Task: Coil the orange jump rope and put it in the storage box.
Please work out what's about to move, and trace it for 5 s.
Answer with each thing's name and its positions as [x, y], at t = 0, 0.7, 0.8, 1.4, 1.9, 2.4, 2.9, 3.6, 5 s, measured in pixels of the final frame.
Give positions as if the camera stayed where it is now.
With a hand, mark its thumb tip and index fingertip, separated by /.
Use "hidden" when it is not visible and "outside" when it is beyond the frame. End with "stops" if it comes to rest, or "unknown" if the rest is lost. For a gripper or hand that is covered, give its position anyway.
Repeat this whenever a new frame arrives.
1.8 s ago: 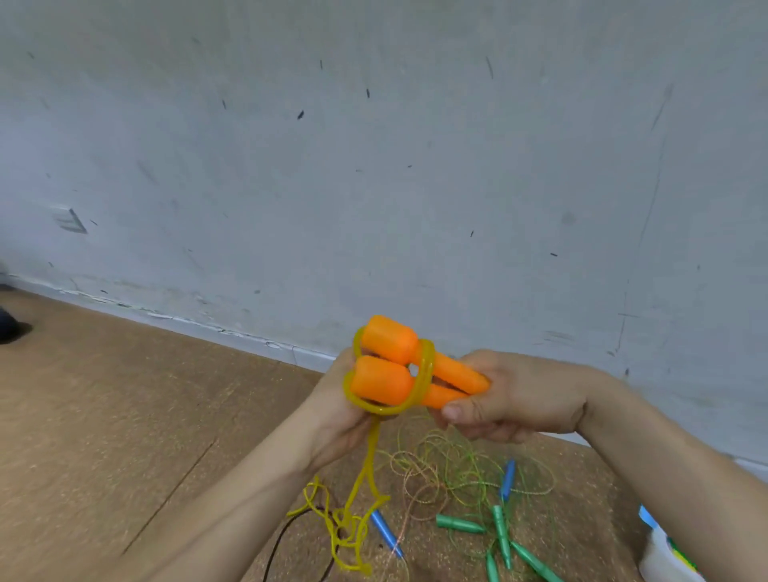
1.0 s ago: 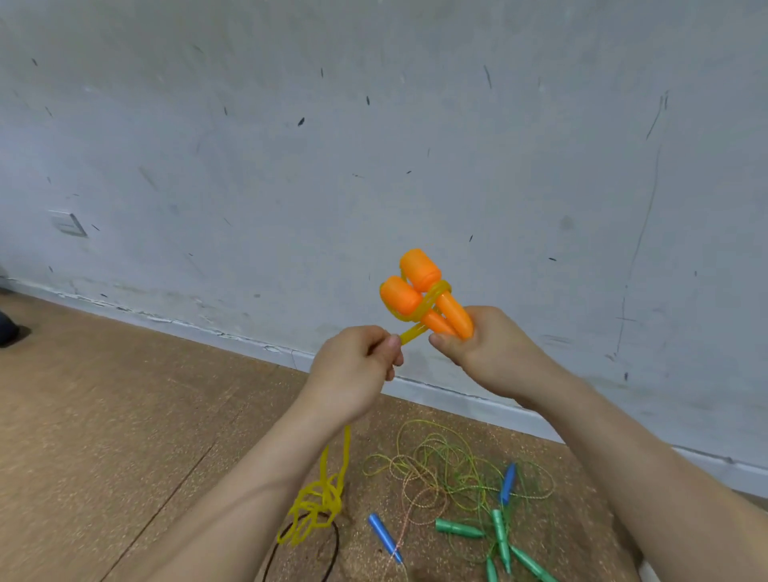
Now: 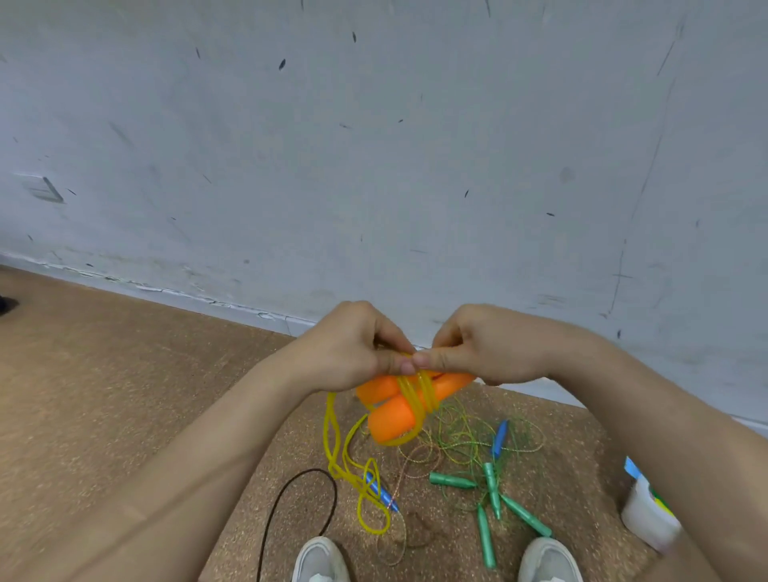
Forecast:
orange-handled jump rope with yellow cord: [413, 398] [407, 343] [405, 307] [425, 274] [418, 291] [426, 352] [417, 402] [420, 273] [403, 341]
left hand: [415, 368]/[423, 355] [409, 315]/[410, 321] [422, 318]/[410, 326] [433, 304]/[443, 329] [376, 378]/[421, 330] [423, 327]/[414, 331] [416, 365]/[425, 358] [415, 304]/[433, 314] [417, 286]/[417, 314]
right hand: [405, 359]/[460, 373] [416, 283]/[462, 329] [427, 257]/[473, 305] [458, 229]/[483, 283] [436, 257]/[463, 290] [418, 291]/[462, 315] [400, 390]/[441, 372] [427, 239]/[460, 279] [409, 255]/[434, 287]

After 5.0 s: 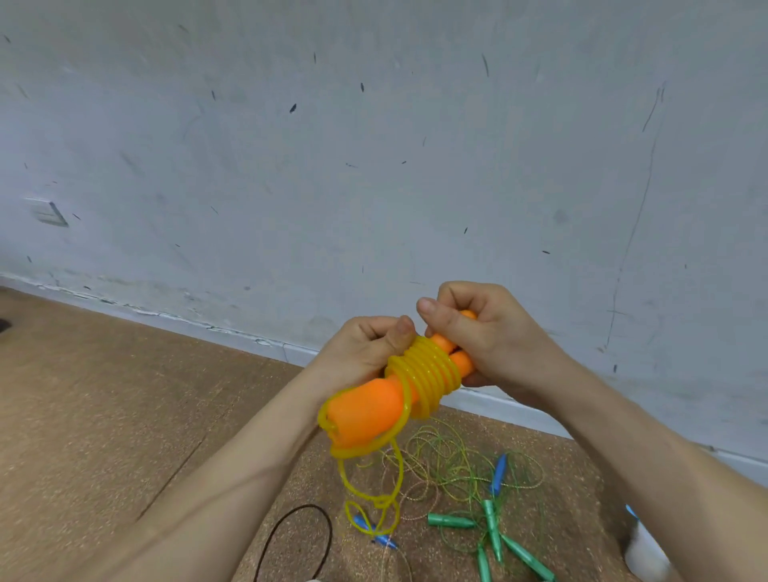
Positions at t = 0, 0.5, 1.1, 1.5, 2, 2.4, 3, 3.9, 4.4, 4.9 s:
orange-handled jump rope with yellow cord: [410, 384] [437, 313] [428, 336] [407, 387] [400, 380] [407, 317] [410, 369] [380, 313] [421, 328] [426, 381]
left hand: [426, 333]/[423, 355] [468, 362]/[472, 349] [433, 357]/[414, 364] [428, 360]/[416, 355] [419, 337]/[419, 342] [444, 355]/[447, 364] [427, 343]/[404, 351] [414, 334]/[433, 348] [415, 397]/[397, 390] [442, 367]/[421, 356]
right hand: [416, 299]/[441, 331] [479, 265]/[486, 299] [432, 312]/[439, 317] [424, 351]/[411, 341] [430, 337]/[416, 331] [443, 302]/[448, 296] [423, 325]/[416, 323] [432, 294]/[428, 289] [450, 303]/[458, 299] [430, 335]/[423, 334]

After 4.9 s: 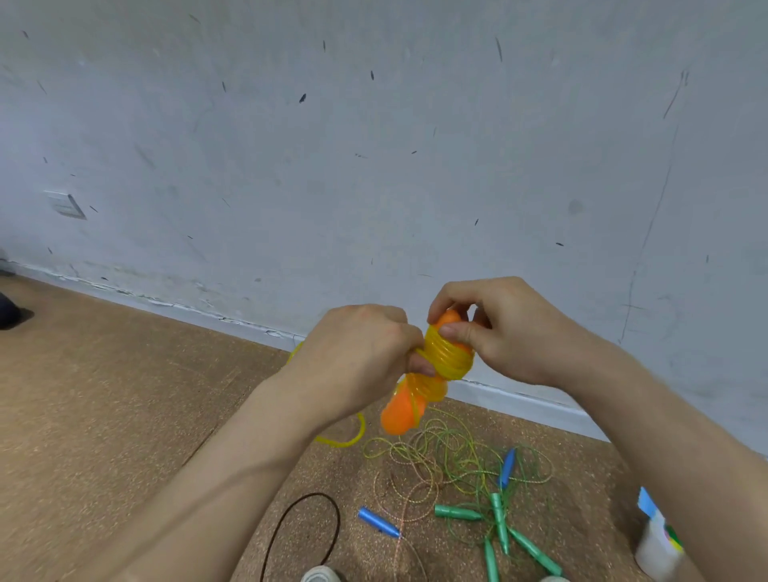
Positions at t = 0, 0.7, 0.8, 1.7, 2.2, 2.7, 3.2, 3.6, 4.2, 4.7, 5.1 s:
orange-handled jump rope with yellow cord: [432, 372] [418, 299] [417, 277] [421, 287] [440, 338] [435, 377] [414, 385] [417, 335] [429, 303] [440, 303] [419, 316]
left hand: [449, 358]/[428, 347] [408, 322]/[416, 321] [432, 320]/[438, 318] [425, 307]/[421, 333] [413, 379]/[400, 362] [444, 370]/[421, 343] [414, 371]/[413, 367] [390, 338]/[404, 319] [427, 310]/[435, 328] [402, 335]/[421, 334] [406, 322]/[411, 323]
right hand: [437, 326]/[430, 324] [473, 276]/[463, 276] [474, 277]/[463, 275] [421, 312]/[438, 289] [433, 362]/[448, 330] [446, 396]/[410, 337] [414, 396]/[410, 356] [437, 333]/[427, 307] [420, 340]/[428, 291] [414, 322]/[431, 306] [410, 343]/[417, 267]

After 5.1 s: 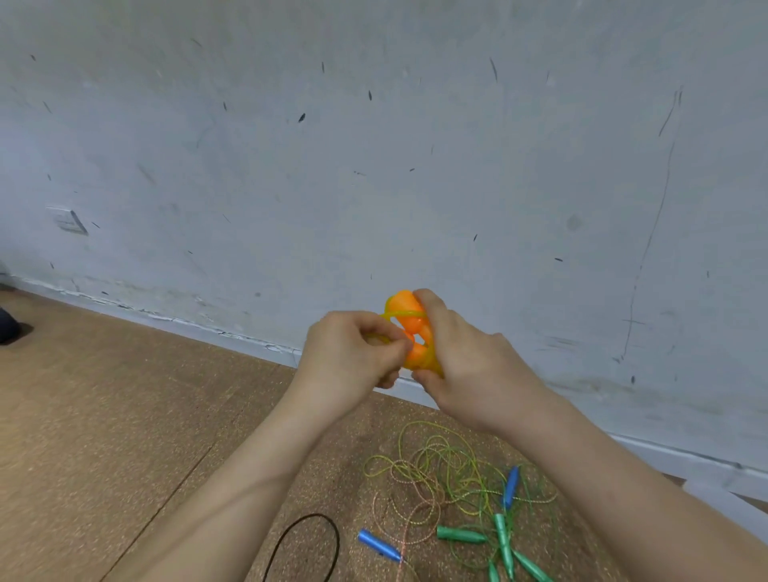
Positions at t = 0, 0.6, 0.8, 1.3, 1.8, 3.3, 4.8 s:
orange-handled jump rope with yellow cord: [418, 336] [416, 352] [417, 357] [423, 364] [418, 361] [409, 374] [428, 364]
left hand: [405, 343]/[409, 344] [413, 372]/[397, 345] [403, 375]/[394, 356] [397, 350]/[409, 343] [391, 335]/[391, 328] [385, 353]/[388, 350] [402, 307]/[399, 305]
right hand: [409, 363]/[415, 287] [403, 366]/[406, 303] [402, 370]/[407, 309] [402, 381]/[407, 354] [397, 374]/[390, 318] [394, 389]/[377, 352] [400, 312]/[396, 307]

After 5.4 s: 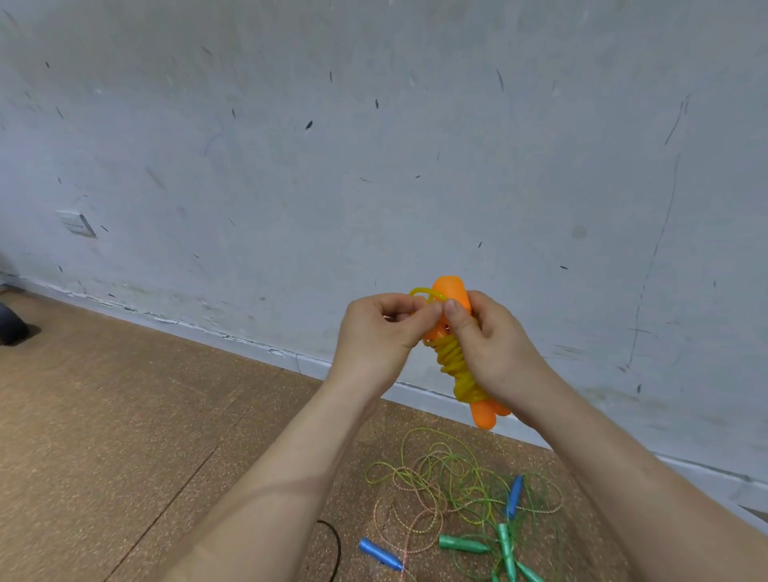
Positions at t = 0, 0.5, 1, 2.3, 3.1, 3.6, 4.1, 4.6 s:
orange-handled jump rope with yellow cord: [455, 356] [442, 327] [454, 319] [462, 333] [714, 386] [767, 515] outside outside
left hand: [441, 306]/[434, 316] [429, 325]/[430, 355] [433, 324]/[440, 350] [418, 313]/[439, 309] [732, 471]/[739, 360] outside [743, 573]/[720, 536] [713, 574]/[727, 571]
right hand: [445, 300]/[440, 314] [440, 319]/[436, 296] [441, 323]/[449, 285] [436, 346]/[455, 261] outside/[737, 418] outside outside outside

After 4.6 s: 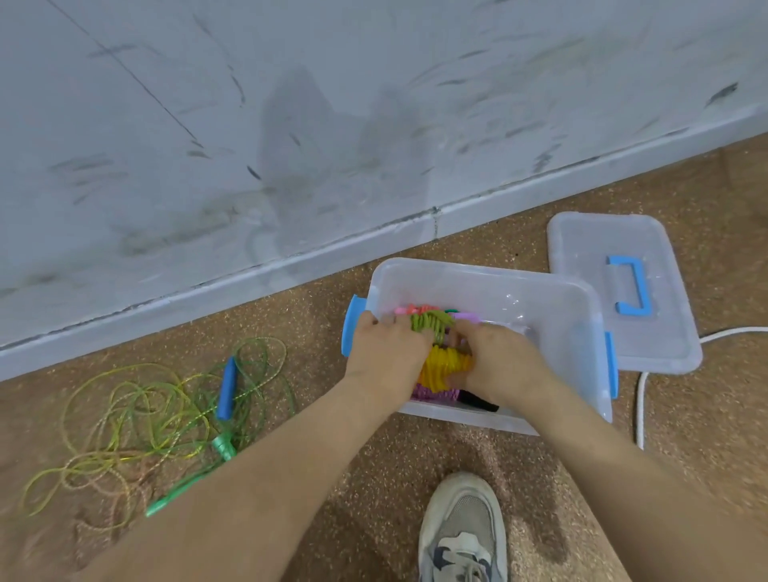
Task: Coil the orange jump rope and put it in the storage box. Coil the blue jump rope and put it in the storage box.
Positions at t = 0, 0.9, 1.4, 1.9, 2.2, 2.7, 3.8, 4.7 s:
orange-handled jump rope with yellow cord: [440, 367] [448, 351] [448, 351] [448, 351] hidden hidden hidden hidden
blue-handled jump rope with peach cord: [132, 474] [132, 474] [118, 491] hidden hidden hidden hidden hidden
left hand: [402, 355]/[416, 339] [197, 568]/[212, 549] [146, 516]/[129, 512] unknown
right hand: [446, 378]/[450, 344] [250, 513]/[216, 473] [281, 459]/[279, 424] outside unknown

